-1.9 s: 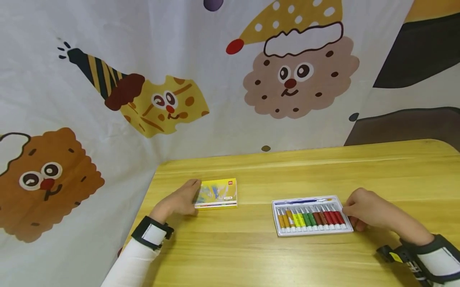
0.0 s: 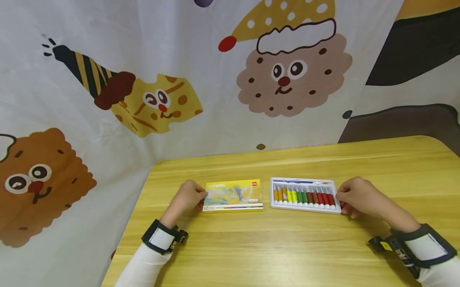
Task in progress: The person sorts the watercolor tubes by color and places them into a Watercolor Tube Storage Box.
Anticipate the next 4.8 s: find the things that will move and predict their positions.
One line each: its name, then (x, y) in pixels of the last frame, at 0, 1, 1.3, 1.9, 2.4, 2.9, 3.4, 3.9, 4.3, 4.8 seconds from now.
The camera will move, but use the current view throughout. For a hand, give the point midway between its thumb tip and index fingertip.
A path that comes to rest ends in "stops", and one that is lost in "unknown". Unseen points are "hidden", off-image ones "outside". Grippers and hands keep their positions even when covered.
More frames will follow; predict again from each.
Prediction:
white tray of watercolor tubes: (304, 195) (303, 197) (304, 197) (305, 198) (302, 197) (301, 196) (299, 195) (297, 196) (295, 196) (293, 197)
yellow cardboard watercolor box sleeve: (233, 195) (241, 197) (241, 197) (244, 198) (246, 197) (249, 196) (253, 197) (258, 198) (264, 198) (271, 197)
left hand: (209, 198) (216, 199) (216, 199) (219, 198) (222, 198) (224, 199) (227, 201) (232, 202) (236, 202) (245, 201)
right hand: (340, 200) (337, 201) (338, 200) (338, 200) (337, 201) (335, 198) (332, 197) (331, 197) stops

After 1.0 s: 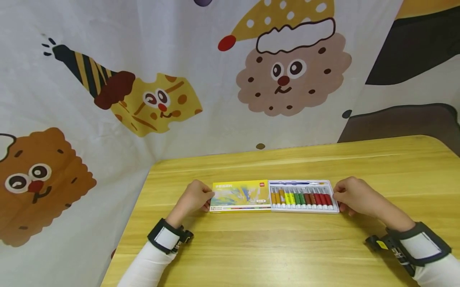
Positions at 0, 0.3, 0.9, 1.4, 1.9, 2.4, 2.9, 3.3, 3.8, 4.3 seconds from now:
white tray of watercolor tubes: (303, 196) (304, 196) (304, 198) (302, 196) (300, 195) (298, 195) (296, 196) (295, 195) (293, 196) (290, 197)
yellow cardboard watercolor box sleeve: (241, 196) (241, 196) (244, 198) (246, 196) (249, 196) (253, 197) (258, 197) (263, 197) (270, 197) (275, 196)
left hand: (216, 198) (216, 198) (219, 197) (221, 198) (224, 198) (227, 201) (231, 202) (236, 201) (244, 201) (249, 200)
right hand: (337, 200) (338, 199) (338, 200) (337, 200) (335, 197) (332, 196) (330, 196) (329, 197) (328, 197) (325, 198)

